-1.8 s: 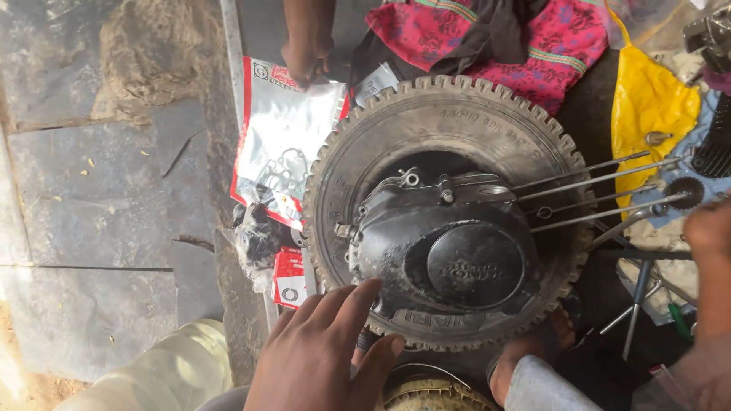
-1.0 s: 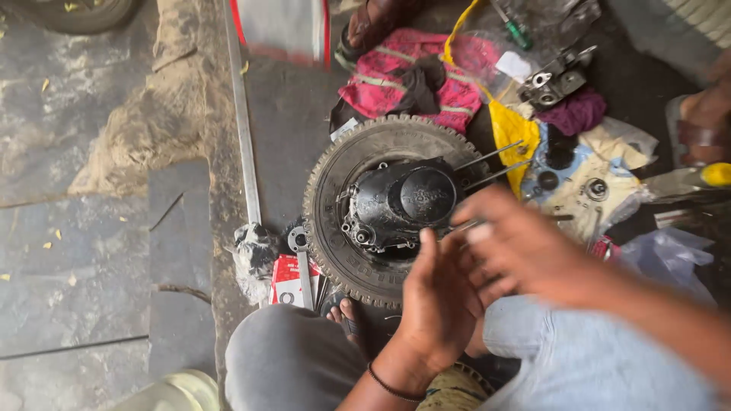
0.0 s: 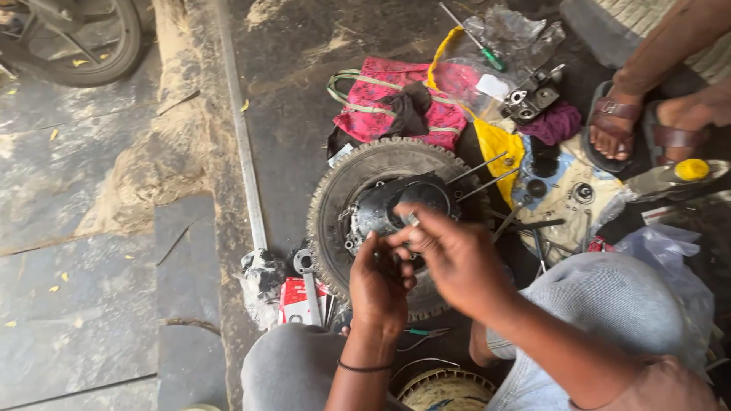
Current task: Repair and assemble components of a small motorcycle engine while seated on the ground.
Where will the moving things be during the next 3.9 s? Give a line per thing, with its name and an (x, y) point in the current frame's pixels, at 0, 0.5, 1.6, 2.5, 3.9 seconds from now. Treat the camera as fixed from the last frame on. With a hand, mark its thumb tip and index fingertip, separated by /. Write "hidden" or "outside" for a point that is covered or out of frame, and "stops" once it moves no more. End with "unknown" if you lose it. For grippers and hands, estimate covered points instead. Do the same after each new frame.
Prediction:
bunch of steel bolts: (391, 260) (376, 238) (347, 229) (360, 218) (356, 214)
long steel bolt: hidden (416, 229) (455, 169) (454, 178) (432, 166)
left hand: (368, 237)/(393, 243) (392, 220)/(403, 233) (334, 213)/(344, 203) (333, 209)/(354, 202) (344, 199)/(355, 192)
right hand: (413, 234)/(399, 209) (431, 235)/(426, 220) (469, 166)/(467, 157) (466, 178)/(463, 171) (445, 162)/(447, 164)

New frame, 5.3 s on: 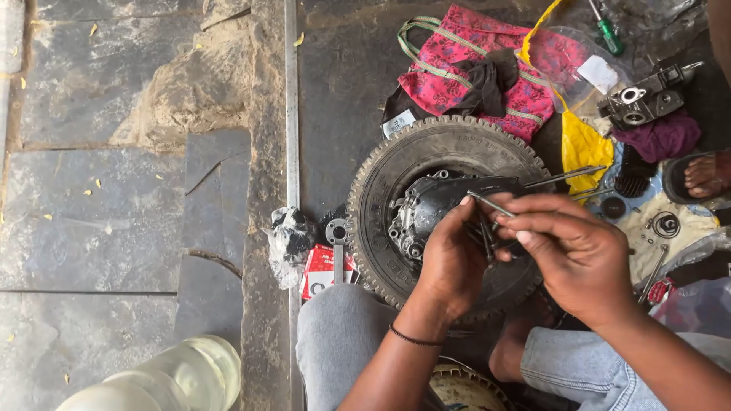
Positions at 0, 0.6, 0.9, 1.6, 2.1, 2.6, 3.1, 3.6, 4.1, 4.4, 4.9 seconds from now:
bunch of steel bolts: (484, 237) (477, 223) (476, 224) (403, 251) (387, 238) (377, 253) (409, 227) (408, 225) (406, 226) (406, 227) (414, 237)
long steel bolt: (491, 204) (480, 217) (479, 219) hidden hidden hidden hidden hidden hidden hidden hidden
long steel bolt: hidden hidden hidden (655, 149) (530, 172) (515, 181) (480, 157) (492, 161) (483, 165) hidden hidden
left hand: (463, 200)/(500, 203) (458, 198)/(499, 192) (446, 195)/(500, 192) (369, 214)/(395, 213) (346, 211)/(372, 208) (340, 232)/(368, 229) (378, 204)/(403, 207) (384, 201)/(409, 202) (384, 201)/(411, 200) (384, 202)/(410, 201) (385, 209)/(412, 203)
right hand: (520, 233)/(511, 223) (492, 251)/(492, 245) (489, 253)/(497, 237) (697, 137)/(710, 128) (539, 174)/(537, 174) (522, 186)/(517, 182) (497, 155)/(493, 149) (500, 166)/(502, 155) (490, 173)/(496, 162) (490, 185)/(486, 165) (497, 185)/(503, 157)

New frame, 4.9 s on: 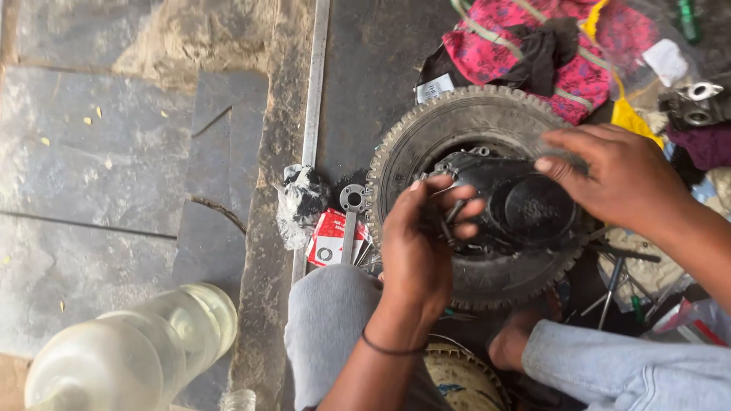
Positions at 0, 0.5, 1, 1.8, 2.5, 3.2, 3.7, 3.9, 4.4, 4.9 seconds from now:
bunch of steel bolts: (443, 220) (539, 293) (478, 304) (496, 273) (499, 273) (502, 271) (507, 260) (511, 261) (490, 246) (494, 249)
steel cover bolt: hidden hidden (496, 306) (595, 231) (579, 228) hidden hidden hidden hidden hidden
left hand: (413, 186)/(444, 182) (513, 254)/(562, 260) (447, 268)/(495, 277) (494, 253)/(508, 236) (498, 250)/(513, 235) (498, 247)/(515, 234) (494, 232)/(523, 224) (494, 232)/(527, 225) (484, 236)/(496, 210) (483, 239)/(501, 212)
right hand: (539, 169)/(548, 138) (534, 342)/(553, 304) (515, 331)/(518, 309) (620, 233)/(616, 234) (596, 222)/(598, 219) (571, 228)/(576, 235) (595, 220)/(597, 213) (534, 286)/(536, 270) (568, 252)/(564, 253) (553, 241)/(553, 245)

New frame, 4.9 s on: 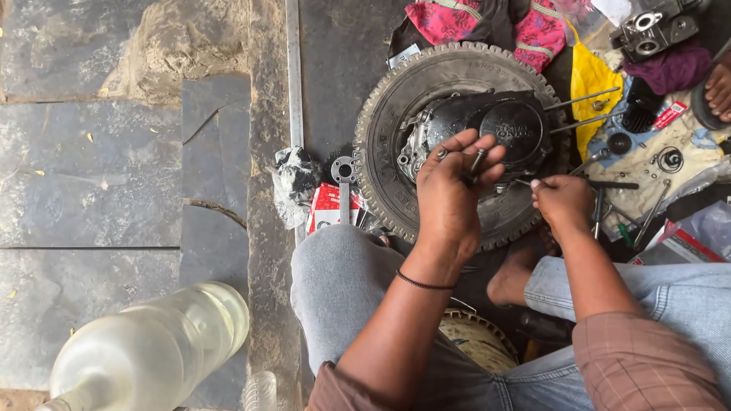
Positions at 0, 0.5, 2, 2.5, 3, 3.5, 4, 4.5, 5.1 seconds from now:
bunch of steel bolts: (471, 167) (475, 168) (440, 157) (445, 159) (428, 161) (410, 164) (391, 168) hidden hidden
steel cover bolt: (524, 183) (520, 180) (475, 186) hidden hidden hidden hidden hidden hidden
left hand: (459, 157)/(472, 132) (465, 158)/(476, 136) (430, 144)/(431, 122) (442, 145)/(439, 131) (468, 167)/(472, 167) (414, 147)/(409, 133) (407, 163)/(393, 152) (407, 153)/(397, 146) (410, 156)/(404, 163)
right hand: (532, 181)/(533, 186) (527, 179)/(535, 189) (489, 187)/(491, 183) (476, 204)/(480, 182) (468, 180)/(473, 153) (472, 185)/(473, 182) (452, 196)/(452, 194) (445, 201)/(442, 191) (453, 227)/(443, 190)

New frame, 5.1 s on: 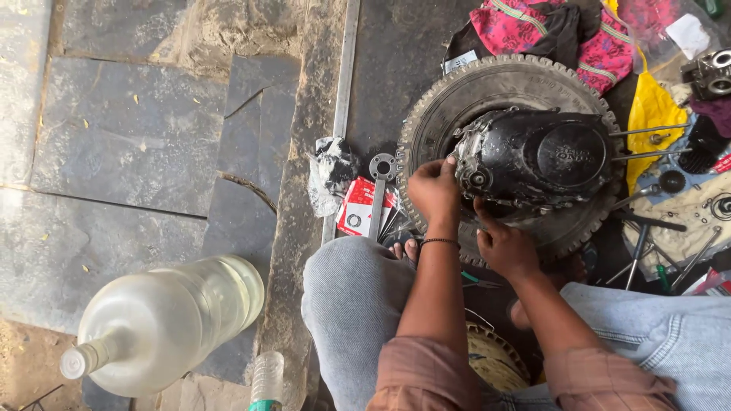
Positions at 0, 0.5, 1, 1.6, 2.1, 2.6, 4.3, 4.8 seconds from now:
left hand: (451, 158)/(443, 165) (448, 162)/(441, 166) (443, 165)/(439, 164) (435, 170)/(430, 170) (441, 177)/(436, 183) (442, 176)/(441, 176) (441, 129)/(430, 138) (436, 131)/(429, 141)
right hand: (481, 235)/(477, 197) (468, 235)/(466, 201) (458, 230)/(458, 198) (453, 226)/(450, 200) (456, 227)/(457, 217) (460, 238)/(465, 226) unknown

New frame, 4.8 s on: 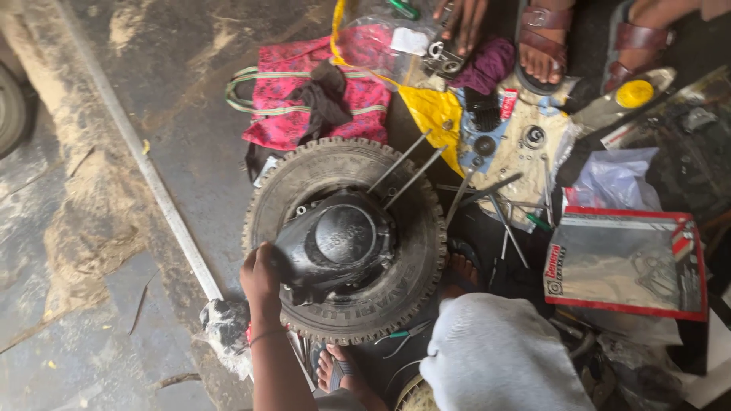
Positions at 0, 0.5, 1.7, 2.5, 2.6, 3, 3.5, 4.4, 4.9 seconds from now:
left hand: (261, 243)/(267, 248) (274, 250)/(277, 245) (232, 279)/(239, 261) (234, 290)/(237, 277) (235, 288)/(239, 276) (251, 274)/(256, 262) (262, 270)/(271, 260) unknown

